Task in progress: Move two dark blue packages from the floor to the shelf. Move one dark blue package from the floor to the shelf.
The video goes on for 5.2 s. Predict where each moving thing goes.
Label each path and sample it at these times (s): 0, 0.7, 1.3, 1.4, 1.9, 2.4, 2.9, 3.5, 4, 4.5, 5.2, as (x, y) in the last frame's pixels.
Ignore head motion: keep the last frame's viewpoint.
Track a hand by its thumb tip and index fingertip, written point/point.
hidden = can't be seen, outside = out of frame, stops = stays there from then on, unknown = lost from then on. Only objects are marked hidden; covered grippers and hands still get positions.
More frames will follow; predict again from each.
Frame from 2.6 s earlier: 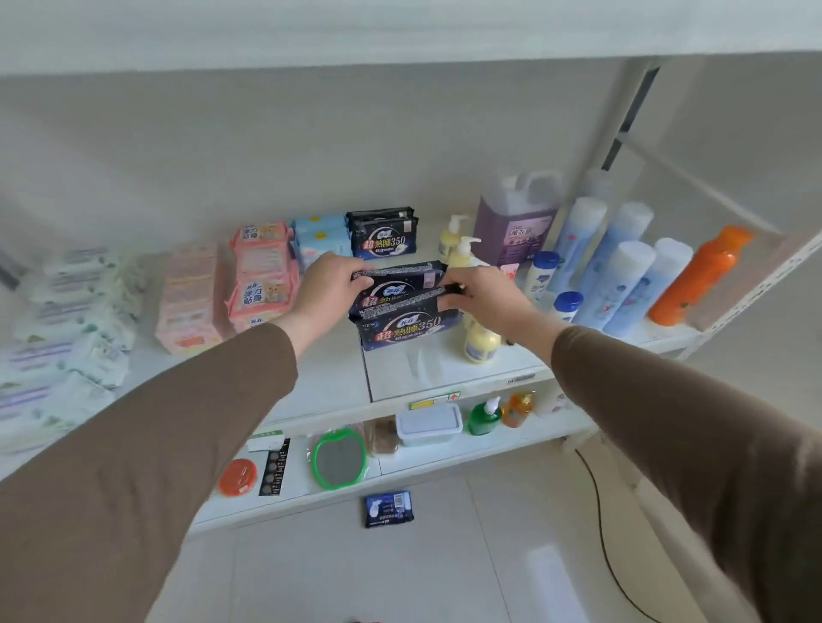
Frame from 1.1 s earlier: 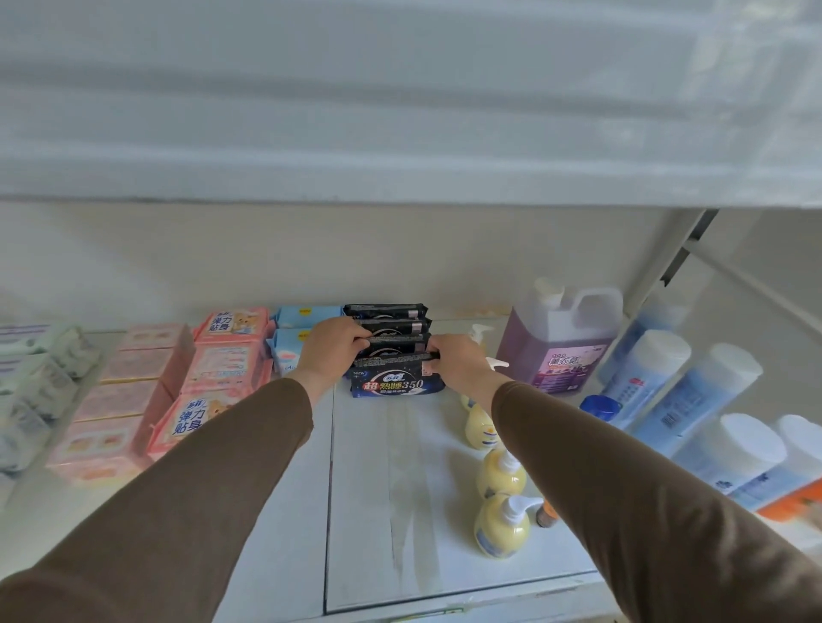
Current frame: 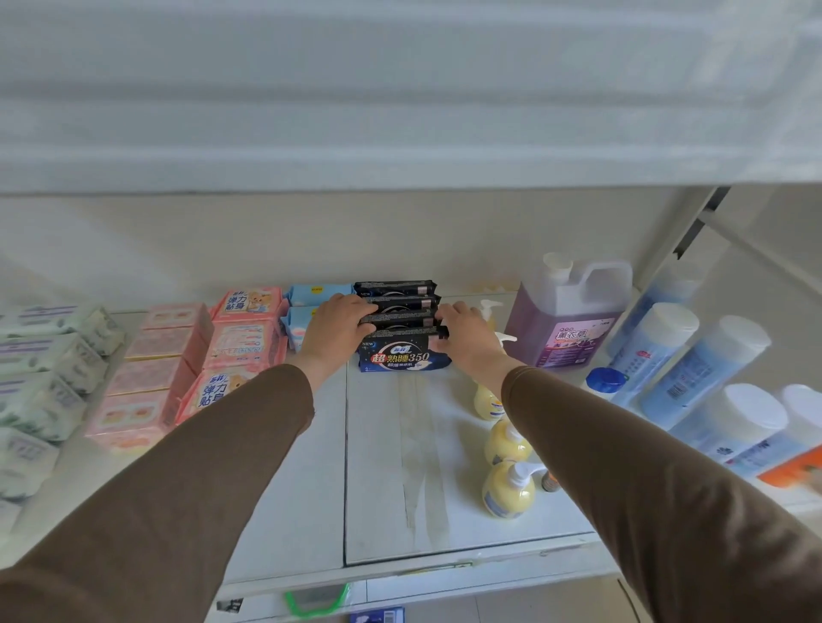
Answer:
dark blue package: (376, 617) (376, 617) (376, 617) (376, 617) (376, 617) (376, 617) (373, 622) outside outside (374, 615) (398, 404)
left hand: (372, 324)/(374, 304) (344, 438)/(346, 377) outside outside outside outside outside outside outside outside/(296, 567) (353, 461)/(333, 381)
right hand: (437, 342)/(440, 319) (412, 436)/(428, 366) outside outside outside outside outside/(385, 613) outside outside outside (433, 400)/(426, 383)

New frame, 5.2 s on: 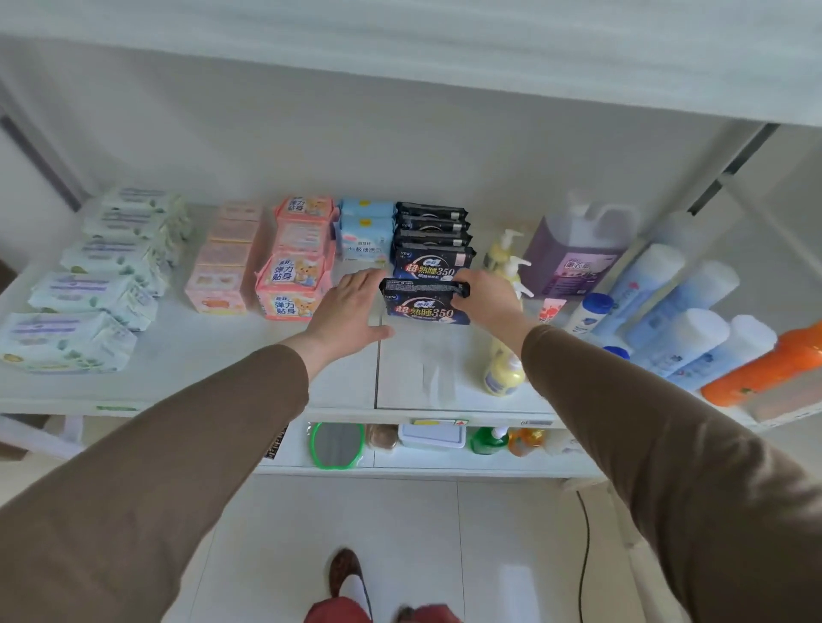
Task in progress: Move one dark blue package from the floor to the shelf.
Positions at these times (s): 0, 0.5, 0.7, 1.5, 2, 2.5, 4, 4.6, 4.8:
dark blue package: (426, 302) (433, 282) (431, 278) (437, 274) (436, 273) (437, 274) (433, 271) (437, 276) (438, 276)
left hand: (393, 329)/(383, 268) (406, 307)/(396, 253) (406, 304)/(393, 252) (413, 301)/(401, 251) (410, 302)/(401, 253) (407, 302)/(398, 254) (419, 248)/(394, 227) (428, 259)/(414, 236) (429, 260)/(414, 237)
right hand: (457, 297)/(453, 284) (461, 279)/(460, 271) (461, 277)/(460, 269) (467, 273)/(468, 261) (464, 277)/(468, 258) (455, 278)/(468, 253) (485, 222)/(473, 226) (471, 226)/(457, 238) (470, 227)/(457, 241)

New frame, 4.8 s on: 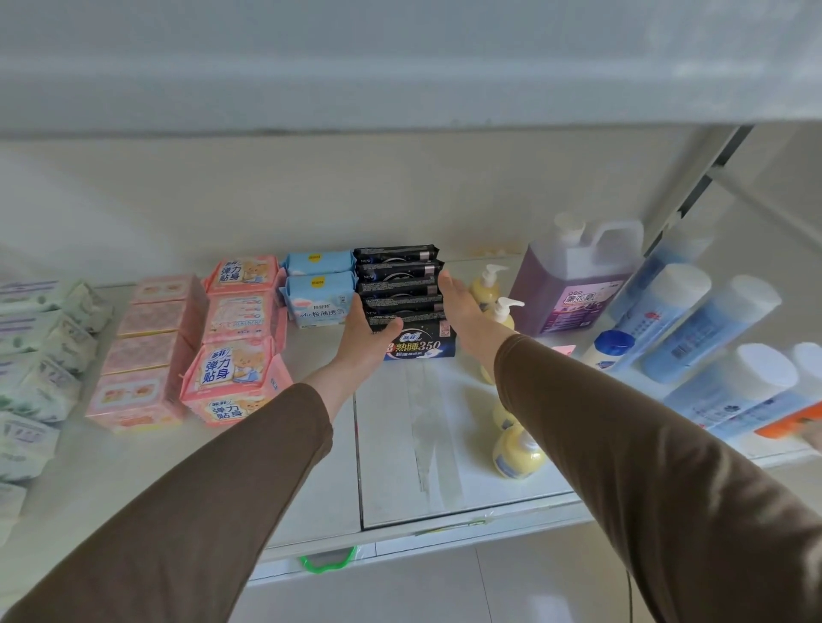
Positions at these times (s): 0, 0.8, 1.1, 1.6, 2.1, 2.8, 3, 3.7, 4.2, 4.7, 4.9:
row of bright pink packages: (239, 337) (239, 337) (239, 337) (234, 339) (237, 339) (256, 338) (238, 338) (235, 331) stops
row of pale pink packages: (148, 351) (148, 351) (148, 351) (148, 351) (148, 351) (148, 351) (148, 351) (144, 356) (142, 353) (132, 353) (126, 354)
left hand: (403, 320)/(380, 293) (394, 324)/(359, 289) (332, 319)/(306, 282) (186, 324)/(222, 349) (190, 315)/(231, 335) (204, 279)/(231, 291) (170, 268)/(193, 278) (59, 309)/(91, 330) (82, 317)/(142, 332) (80, 312)/(138, 333) (57, 315)/(78, 315)
right hand: (445, 271)/(432, 287) (439, 271)/(445, 277) (389, 286)/(397, 266) (260, 329)/(254, 329) (250, 319)/(247, 328) (249, 277)/(267, 280) (237, 273)/(243, 275) (142, 295)/(163, 313) (147, 299)/(161, 320) (139, 304)/(124, 323) (140, 301)/(147, 304)

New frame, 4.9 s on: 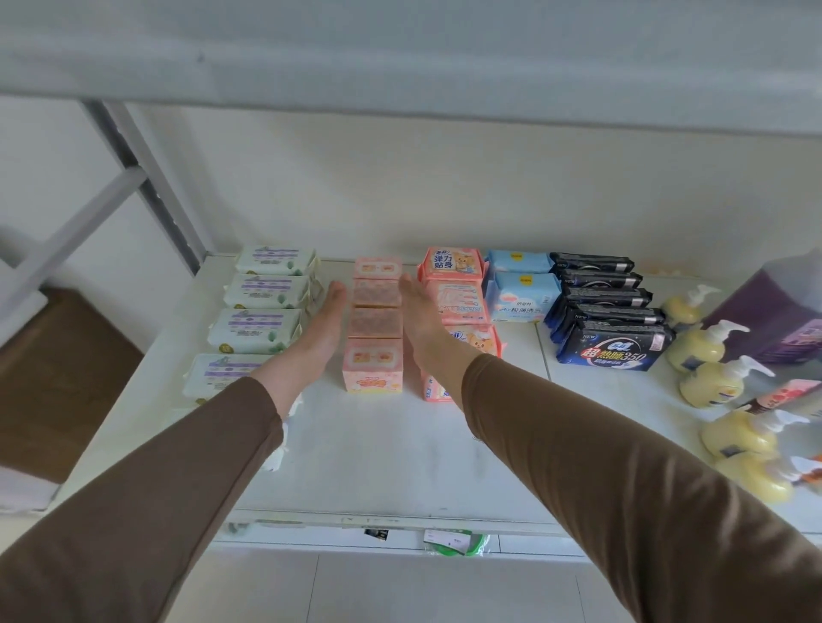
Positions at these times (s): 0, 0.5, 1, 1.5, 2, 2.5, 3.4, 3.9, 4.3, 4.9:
white and green soft pack: (221, 442) (221, 442) (221, 442) (221, 442) (221, 442) (221, 442) (221, 442) (239, 442) (250, 443) (256, 441)
white and green soft pack: (229, 376) (229, 376) (229, 376) (229, 376) (229, 376) (229, 376) (262, 378) (272, 379) stops
white and green soft pack: (257, 329) (257, 329) (257, 329) (257, 329) (257, 329) (274, 330) (281, 328) stops
white and green soft pack: (270, 290) (270, 290) (270, 290) (270, 290) (279, 289) (290, 289) stops
white and green soft pack: (277, 261) (277, 261) (277, 261) (277, 261) (286, 258) (299, 259) stops
left hand: (341, 281)/(334, 283) (272, 270)/(278, 255) (209, 280)/(217, 269) (211, 263)/(221, 269) (250, 262)/(269, 279) (227, 273)/(242, 282) (231, 329)/(238, 320) (198, 388)/(221, 385) (209, 391)/(227, 377) (222, 371)/(223, 337)
right hand: (404, 279)/(394, 281) (439, 276)/(438, 260) (408, 278)/(410, 259) (308, 268)/(325, 259) (303, 269)/(314, 260) (312, 277)/(335, 266) (301, 342)/(315, 325) (304, 403)/(320, 387) (286, 402)/(304, 386) (362, 393)/(369, 372)

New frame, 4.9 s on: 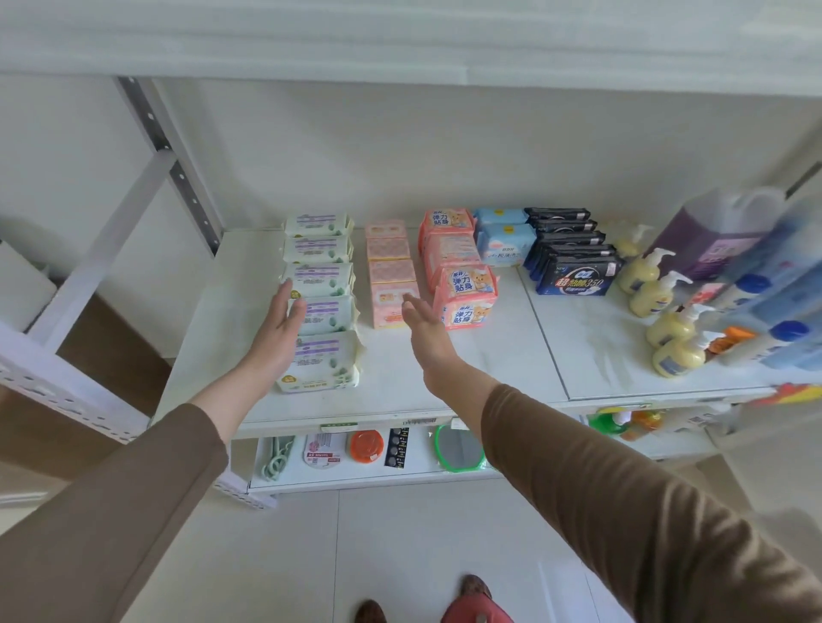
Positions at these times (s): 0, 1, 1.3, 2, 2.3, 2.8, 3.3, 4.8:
left hand: (300, 298)/(290, 277) (477, 278)/(452, 267) (476, 280)/(452, 270) (466, 252)/(447, 238) (440, 244)/(425, 235) (410, 235)/(395, 234) (377, 220)/(373, 228) (382, 207)/(397, 234)
right hand: (406, 308)/(405, 297) (485, 261)/(473, 255) (483, 265)/(471, 258) (538, 227)/(530, 222) (553, 224)/(541, 222) (517, 239)/(509, 232) (417, 281)/(409, 265) (372, 302)/(368, 277)

